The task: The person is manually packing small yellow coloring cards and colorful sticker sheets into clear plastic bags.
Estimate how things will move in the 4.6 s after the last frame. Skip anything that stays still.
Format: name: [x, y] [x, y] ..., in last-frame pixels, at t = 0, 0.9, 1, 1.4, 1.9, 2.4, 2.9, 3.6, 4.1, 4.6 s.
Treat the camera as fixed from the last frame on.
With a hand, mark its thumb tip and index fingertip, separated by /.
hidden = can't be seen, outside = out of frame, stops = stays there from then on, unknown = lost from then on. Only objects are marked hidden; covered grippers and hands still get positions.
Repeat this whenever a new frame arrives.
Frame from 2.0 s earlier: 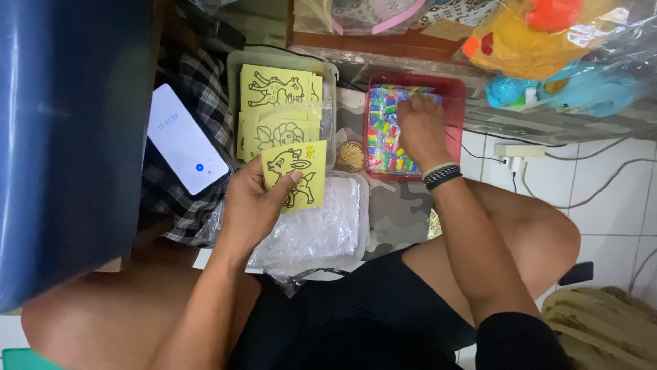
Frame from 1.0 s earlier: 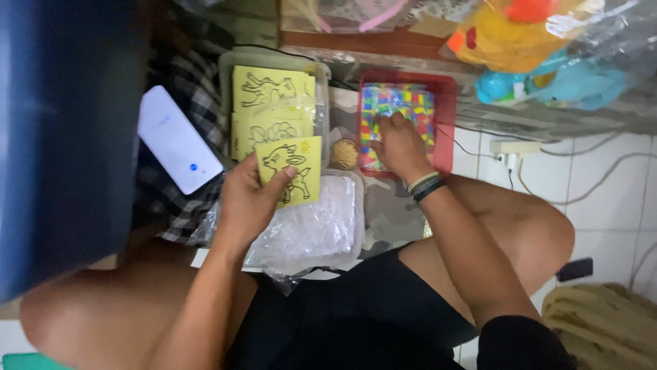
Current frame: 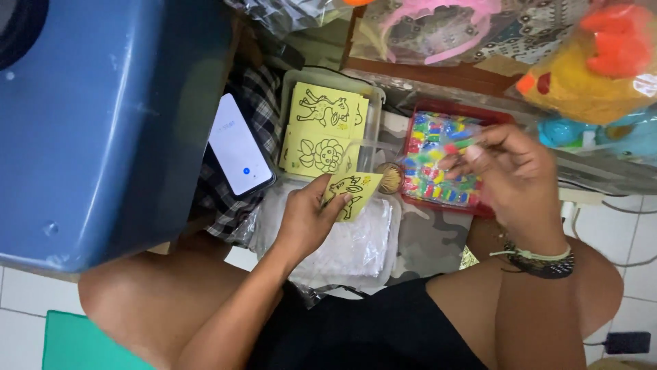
yellow deer card in clear plastic bag: [351, 194] [358, 196] [359, 196] [367, 204] [361, 204] [363, 194] [359, 203] [309, 168] [325, 172] [339, 180]
small multicolored sticker strip: [443, 153] [404, 155] [395, 164] [380, 193] [372, 186] [381, 191] [364, 207] [329, 180] [338, 188] [343, 193]
left hand: [344, 199]/[340, 188] [349, 201]/[352, 186] [349, 202]/[352, 188] [359, 210]/[362, 197] [360, 204]/[362, 191] [367, 211]/[363, 179] [347, 191]/[352, 181] [311, 173]/[311, 168] [317, 177]/[315, 177] [327, 186]/[327, 180]
right hand: [471, 155]/[476, 145] [424, 156]/[416, 151] [415, 164]/[403, 163] [392, 182]/[387, 179] [397, 180]/[409, 128] [391, 187]/[380, 190] [391, 175]/[372, 176] [381, 189]/[377, 179] [389, 194]/[380, 191] [412, 164]/[422, 162]

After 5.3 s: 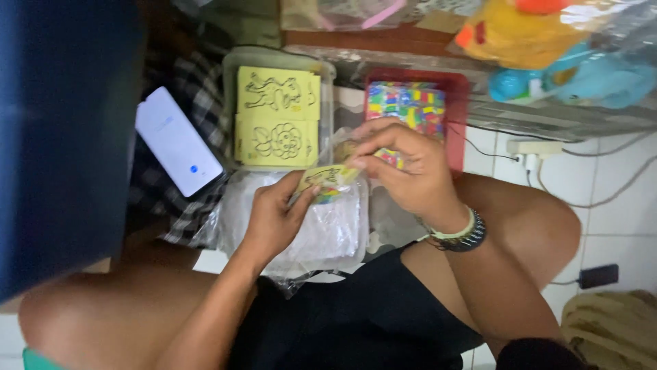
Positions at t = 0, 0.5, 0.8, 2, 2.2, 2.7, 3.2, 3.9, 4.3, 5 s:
yellow deer card in clear plastic bag: [327, 182] [326, 185] [316, 176] [306, 228] [322, 237] [343, 204] [352, 174] [359, 161] [346, 167] [345, 173]
small multicolored sticker strip: [328, 194] [337, 197] [323, 190] [331, 238] [348, 248] [362, 222] [367, 193] [371, 182] [361, 181] [358, 186]
left hand: [313, 190]/[318, 179] [319, 185]/[319, 180] [307, 181]/[306, 174] [297, 233]/[293, 217] [309, 234]/[300, 216] [326, 213]/[324, 192] [325, 190]/[302, 137] [335, 150]/[354, 129] [319, 158]/[333, 124] [318, 163]/[320, 153]
right hand: [351, 162]/[357, 153] [332, 151]/[330, 138] [344, 142]/[352, 110] [349, 214]/[348, 207] [359, 223]/[366, 220] [378, 180]/[372, 182] [383, 146]/[380, 146] [412, 128]/[431, 66] [374, 144]/[368, 119] [372, 142]/[373, 139]

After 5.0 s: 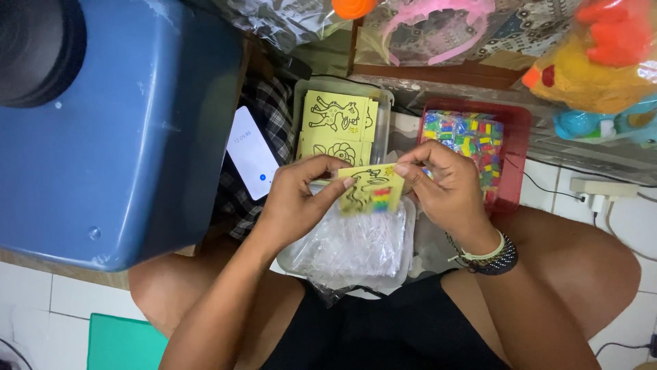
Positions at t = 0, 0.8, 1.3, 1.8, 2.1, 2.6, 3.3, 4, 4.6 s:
yellow deer card in clear plastic bag: [371, 189] [378, 174] [447, 167] outside [571, 347] [512, 281] hidden hidden hidden
small multicolored sticker strip: [381, 200] [394, 186] [466, 188] outside [564, 360] hidden hidden hidden hidden
clear plastic bag: hidden hidden hidden hidden hidden hidden hidden [317, 249] [348, 237]
left hand: [349, 178]/[351, 171] [349, 174]/[343, 176] [347, 227]/[346, 210] [300, 241]/[301, 221] [316, 230]/[311, 214] [319, 250]/[318, 225] [319, 230]/[320, 226] [322, 233]/[324, 232] [334, 255]/[329, 231]
right hand: [395, 166]/[398, 163] [400, 160]/[404, 160] [476, 153]/[479, 153] outside [582, 362]/[584, 360] [492, 278]/[491, 274] [587, 295]/[585, 296] [334, 251]/[321, 225] [387, 226]/[383, 222]

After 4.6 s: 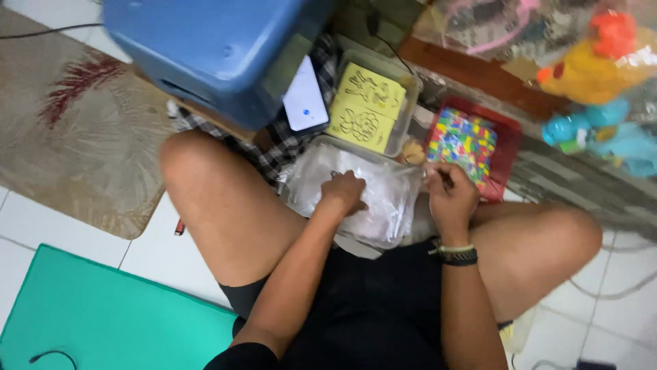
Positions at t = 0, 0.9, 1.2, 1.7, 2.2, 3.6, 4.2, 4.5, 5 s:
clear plastic bag: [385, 187] [392, 169] [386, 173] [393, 171] [415, 170] [396, 185] [391, 188] [393, 190] [385, 179]
left hand: [363, 207]/[359, 188] [365, 160]/[363, 154] [369, 160]/[370, 153] [353, 156]/[350, 150] [363, 146]/[390, 175] [392, 179]/[390, 162] [390, 176]/[386, 161] [389, 176]/[389, 166] [380, 171]/[381, 161]
right hand: [430, 174]/[429, 169] [447, 164]/[447, 160] [403, 181]/[422, 153] [432, 166]/[434, 163] [431, 166]/[429, 167] [401, 176]/[406, 163] [394, 182]/[397, 173] [419, 170]/[421, 163] [446, 142]/[449, 136]

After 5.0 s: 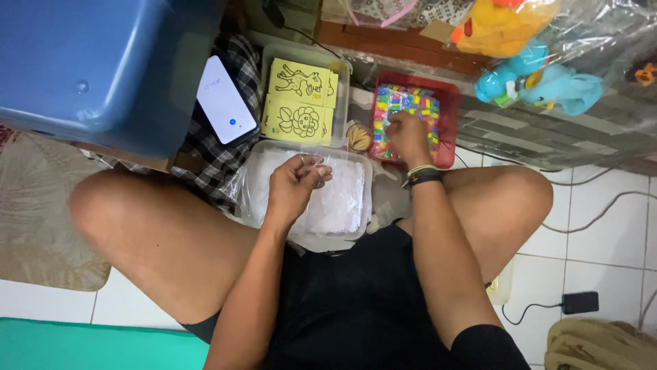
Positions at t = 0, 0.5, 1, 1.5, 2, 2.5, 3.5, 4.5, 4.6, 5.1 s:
clear plastic bag: [328, 179] [326, 176] [326, 178] [328, 179] [348, 186] [348, 185] [342, 182] [343, 173] [338, 173] [334, 177]
small multicolored sticker strip: hidden hidden hidden [408, 134] [365, 166] [360, 165] [341, 165] hidden hidden [338, 189]
left hand: [321, 171]/[321, 161] [318, 171]/[317, 160] [317, 173]/[317, 161] [322, 174]/[321, 163] [341, 181]/[342, 170] [342, 182]/[343, 170] [336, 175]/[334, 161] [333, 175]/[334, 167] [329, 172]/[328, 164] [329, 169]/[328, 160]
right hand: [389, 125]/[391, 119] [396, 124]/[396, 118] [403, 123]/[401, 117] [411, 129]/[411, 122] [376, 155]/[371, 150] [372, 156]/[368, 152] [354, 158]/[350, 165] [354, 144]/[348, 152] [350, 148]/[344, 151] [341, 161]/[342, 160]

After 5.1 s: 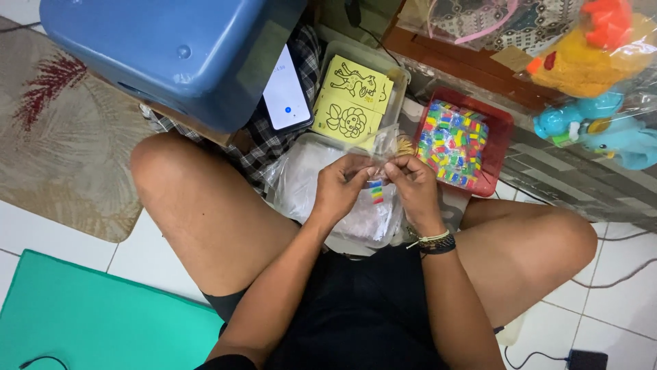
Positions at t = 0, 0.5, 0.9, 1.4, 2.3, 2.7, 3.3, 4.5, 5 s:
clear plastic bag: [376, 179] [374, 175] [347, 153] [340, 145] [367, 178] [381, 195] [383, 194] [373, 192] [372, 196]
small multicolored sticker strip: [377, 192] [375, 188] [349, 164] [340, 153] [365, 189] [377, 205] [380, 204] [368, 200] [369, 205]
yellow deer coloring card: [356, 81] [356, 81] [356, 81] [345, 75] [459, 109] [421, 136] [417, 140] [398, 158] [396, 153]
left hand: [373, 170]/[373, 161] [372, 168]/[372, 159] [343, 147]/[342, 137] [338, 141]/[338, 136] [365, 170]/[367, 164] [386, 189]/[390, 179] [386, 192]/[391, 180] [379, 183]/[379, 177] [375, 175]/[380, 171]
right hand: [386, 165]/[386, 164] [387, 160]/[386, 158] [387, 115]/[384, 103] [365, 102]/[363, 86] [495, 116]/[507, 109] [459, 131]/[466, 132] [457, 132]/[464, 130] [425, 141]/[425, 132] [424, 139]/[423, 130]

